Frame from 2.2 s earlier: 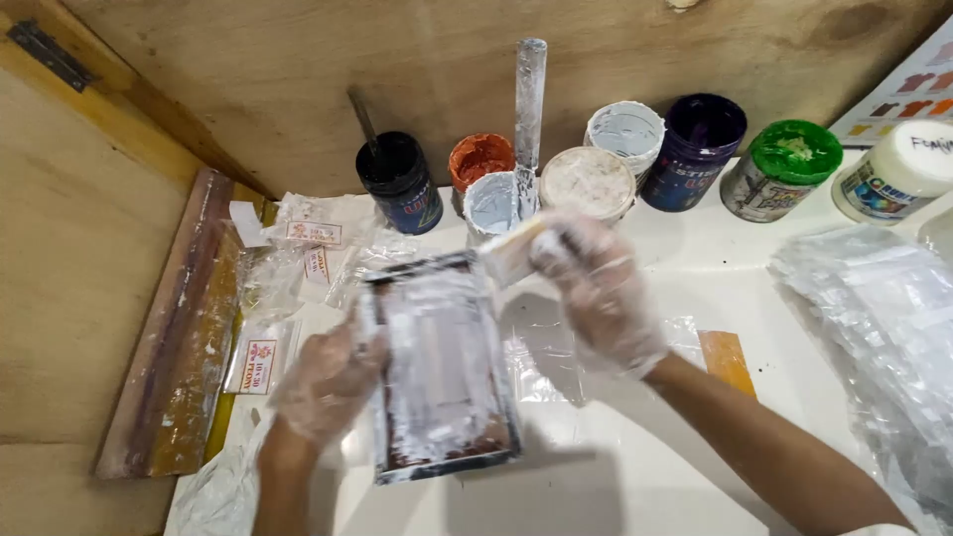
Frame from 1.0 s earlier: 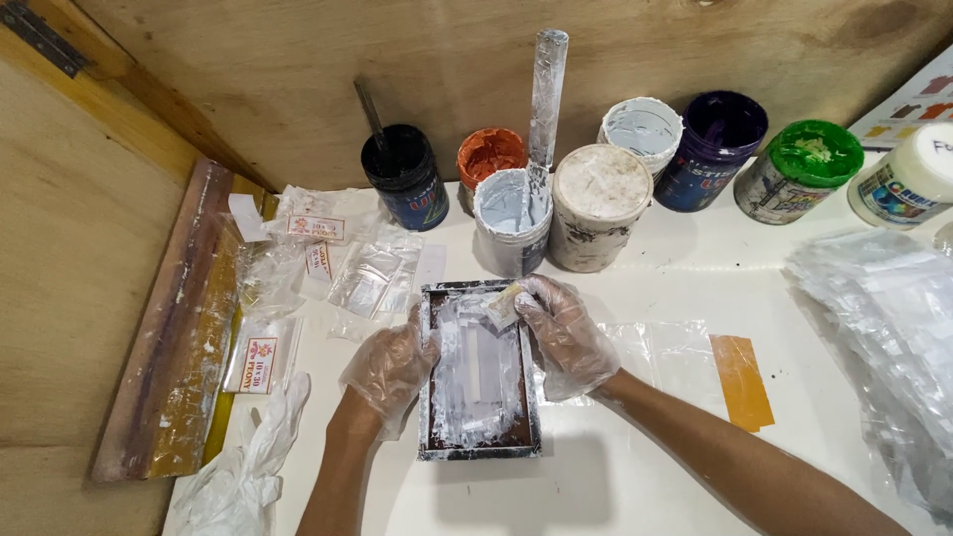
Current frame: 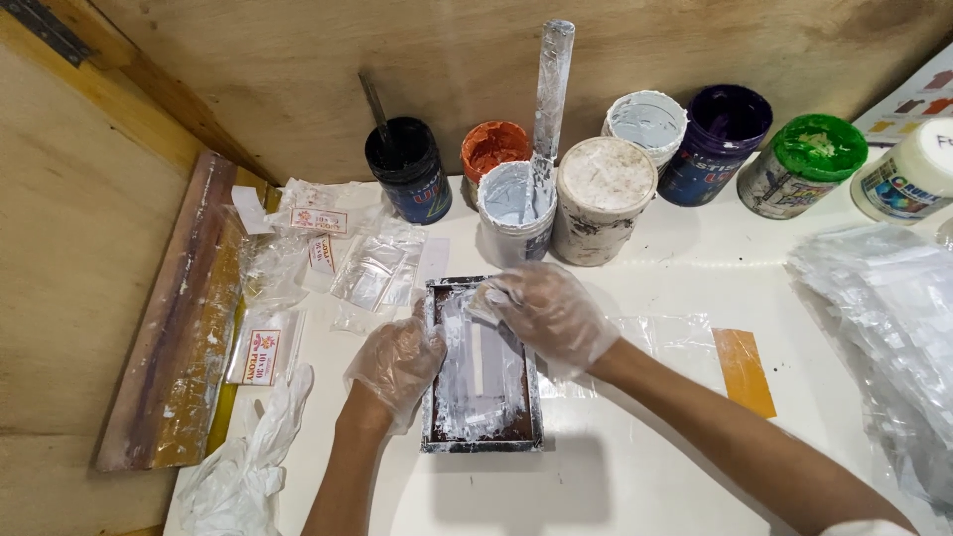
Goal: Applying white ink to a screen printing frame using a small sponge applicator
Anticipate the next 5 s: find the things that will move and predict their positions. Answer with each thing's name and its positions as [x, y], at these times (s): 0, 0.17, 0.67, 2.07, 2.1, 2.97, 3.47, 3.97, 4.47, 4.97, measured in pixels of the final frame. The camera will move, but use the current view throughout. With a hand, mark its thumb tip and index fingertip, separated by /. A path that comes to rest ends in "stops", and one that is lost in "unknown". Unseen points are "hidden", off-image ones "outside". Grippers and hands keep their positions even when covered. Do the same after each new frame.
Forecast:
small ink-stained screen printing frame: [481, 363] [480, 365] [481, 364] [481, 365] [482, 364] [484, 366] [484, 368] [445, 352] [377, 330] [383, 331]
small sponge ink applicator: [485, 302] [474, 299] [464, 326] [528, 298] [528, 298] [493, 325] [517, 290] [532, 279] [528, 280] [511, 334]
left hand: [395, 327]/[401, 314] [399, 333]/[408, 313] [400, 334]/[419, 308] [379, 336]/[397, 313] [378, 336]/[395, 313] [436, 338]/[407, 341] [461, 343]/[430, 354] [401, 331]/[381, 335] [335, 323]/[311, 317] [335, 328]/[315, 321]
right hand: [495, 295]/[493, 289] [481, 298]/[478, 301] [472, 326]/[490, 320] [540, 290]/[537, 303] [541, 292]/[538, 304] [498, 308]/[488, 308] [519, 285]/[511, 283] [526, 270]/[523, 270] [517, 278]/[520, 287] [513, 321]/[507, 322]

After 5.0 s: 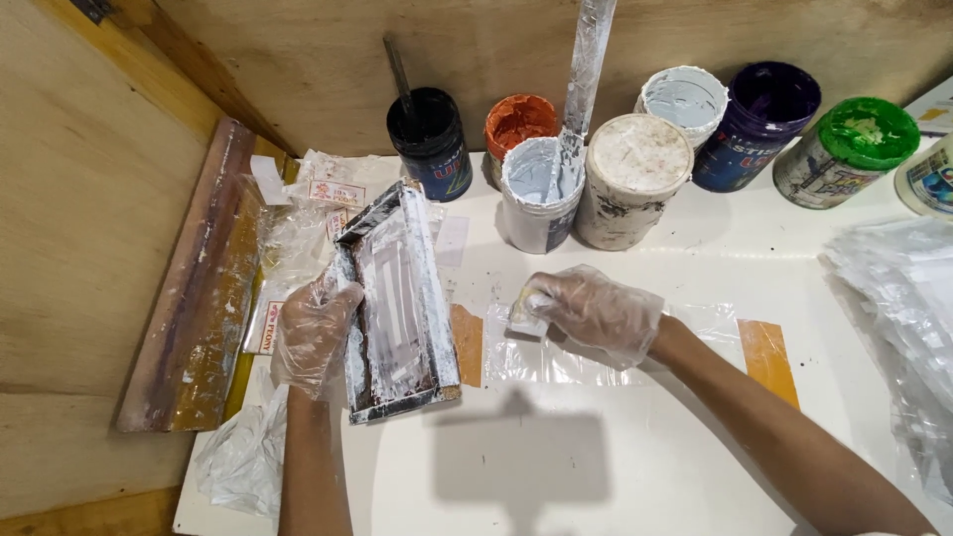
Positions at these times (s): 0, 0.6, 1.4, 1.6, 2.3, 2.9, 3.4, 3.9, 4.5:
small ink-stained screen printing frame: [398, 305] [413, 309] [465, 341] [520, 363] [549, 346] [551, 345] [550, 346] [550, 343] [474, 334]
small sponge ink applicator: [529, 313] [521, 327] [590, 246] [596, 262] [589, 260] [580, 265] [577, 270] [571, 276] [596, 260]
left hand: [351, 299]/[331, 292] [371, 295]/[354, 309] [417, 311]/[408, 300] [462, 320]/[472, 297] [488, 316]/[471, 301] [464, 306]/[475, 290] [458, 304]/[477, 282] [453, 303]/[477, 281] [430, 310]/[434, 294]
right hand: [531, 300]/[525, 301] [517, 312]/[528, 321] [604, 228]/[594, 249] [612, 239]/[602, 261] [594, 255]/[591, 265] [593, 248]/[585, 241] [585, 255]/[580, 261] [576, 255]/[584, 258] [597, 254]/[597, 238]

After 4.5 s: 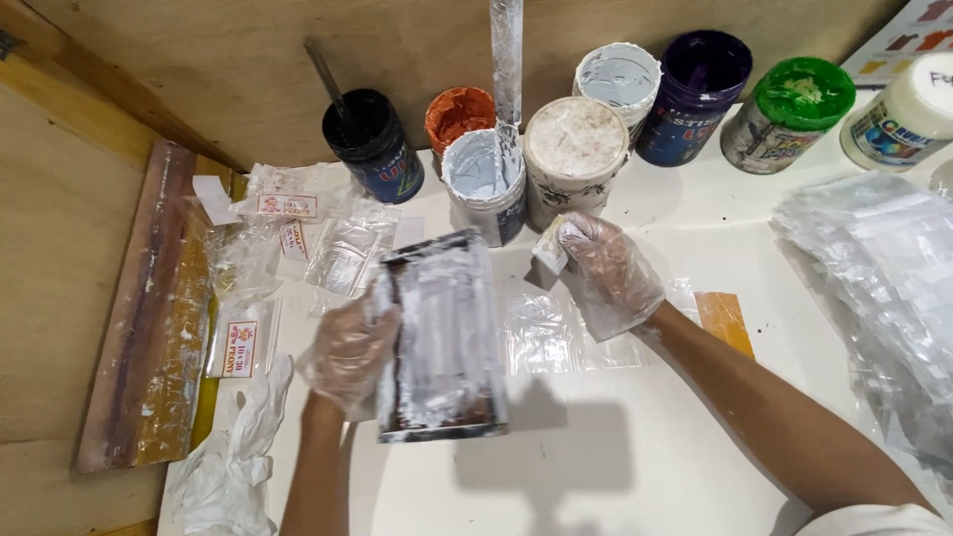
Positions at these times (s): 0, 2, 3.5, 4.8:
small ink-stained screen printing frame: [439, 337] [513, 343] stops
small sponge ink applicator: [551, 250] [545, 274] [540, 283] [539, 284]
left hand: [394, 316]/[399, 299] [465, 306]/[444, 310] [457, 326]/[440, 284] [453, 325]/[436, 290]
right hand: [550, 245]/[551, 228] [544, 282]/[550, 267] [542, 268]/[554, 277] [538, 267]/[559, 279]

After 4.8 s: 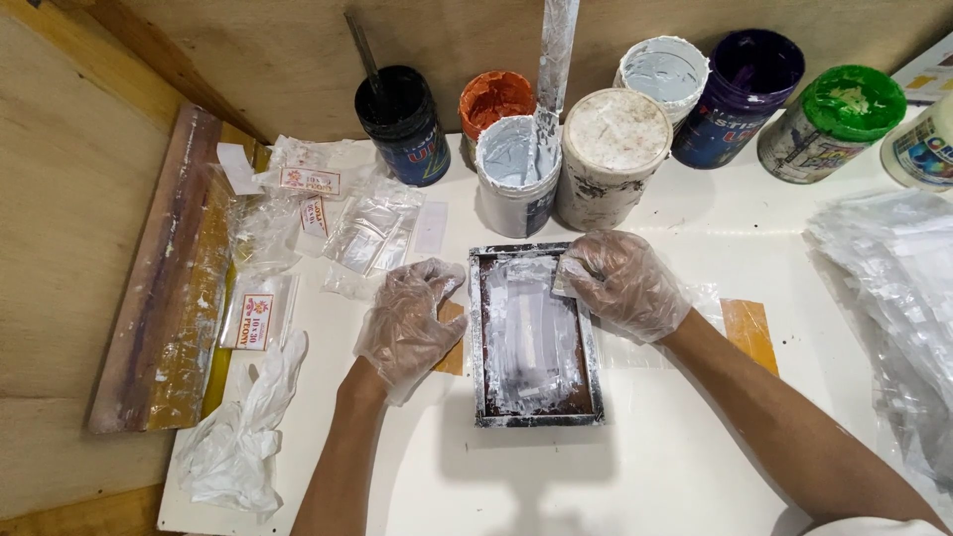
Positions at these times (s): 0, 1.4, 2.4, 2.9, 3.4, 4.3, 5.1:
small sponge ink applicator: [567, 277] [567, 273] [556, 261] [572, 254] [581, 259] [499, 289] [527, 305]
left hand: [476, 313]/[458, 276] [475, 316]/[461, 272] [490, 282]/[452, 271] [486, 306]/[465, 282] [504, 314]/[471, 287] [492, 313]/[470, 274] [498, 301]/[464, 289]
right hand: [568, 260]/[587, 274] [564, 257]/[580, 271] [558, 240]/[558, 257] [576, 249]/[570, 249] [582, 243]/[578, 239] [517, 284]/[508, 296] [517, 297]/[525, 326]

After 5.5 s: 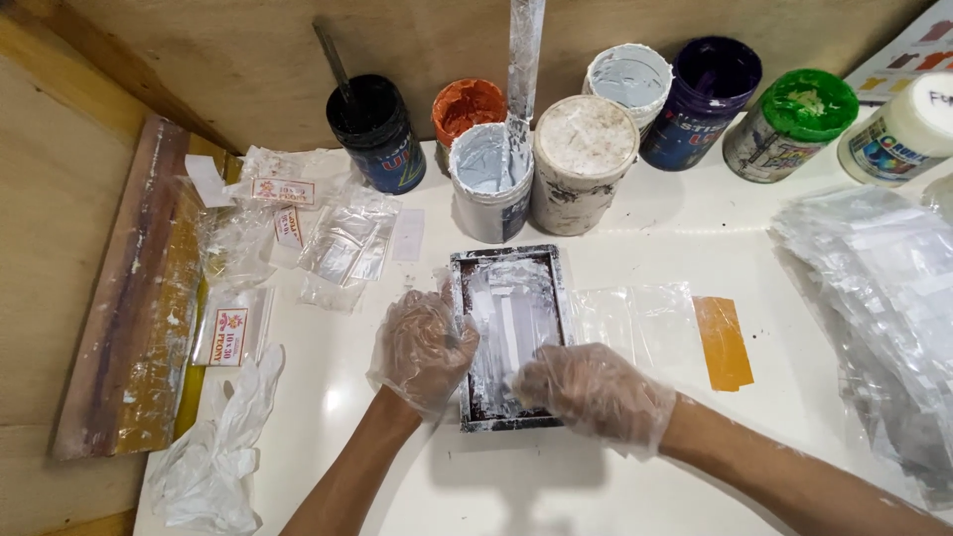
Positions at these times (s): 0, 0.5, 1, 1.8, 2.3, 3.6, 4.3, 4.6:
small ink-stained screen printing frame: [515, 338] [516, 336] [517, 336] [385, 301] [351, 291] [568, 340] [577, 327] [577, 330]
small sponge ink applicator: [515, 390] [568, 268] [589, 254] [597, 260] [507, 345] [652, 254] [616, 259] [602, 265]
left hand: [457, 311]/[441, 278] [475, 313]/[440, 294] [486, 304]/[444, 307] [341, 299]/[307, 301] [302, 300]/[261, 306] [467, 305]/[509, 294] [481, 300]/[502, 291] [476, 303]/[494, 295]
right hand: [512, 384]/[523, 400] [572, 260]/[560, 266] [605, 243]/[604, 257] [605, 250]/[608, 268] [498, 312]/[489, 326] [652, 234]/[634, 260] [640, 250]/[633, 265] [636, 280]/[638, 290]

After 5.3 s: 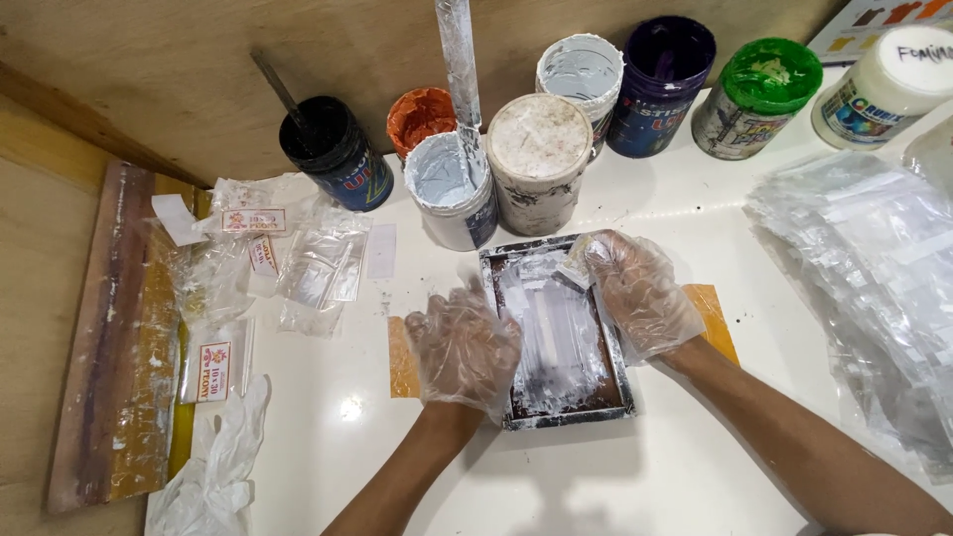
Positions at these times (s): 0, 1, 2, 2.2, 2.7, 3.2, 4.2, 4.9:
small sponge ink applicator: [578, 265] [561, 263] [540, 274] [540, 280] [545, 275] [550, 291] [540, 284] [543, 317]
left hand: [513, 325]/[481, 301] [512, 326]/[503, 287] [504, 324]/[501, 280] [505, 320]/[500, 277] [501, 324]/[492, 281] [443, 317]/[458, 271] [502, 329]/[493, 269] [504, 335]/[499, 278]
right hand: [591, 271]/[594, 245] [566, 251]/[568, 265] [556, 285]/[534, 282] [545, 282]/[550, 295] [557, 291]/[553, 285] [561, 290]/[554, 287] [551, 283]/[541, 284] [548, 315]/[537, 316]

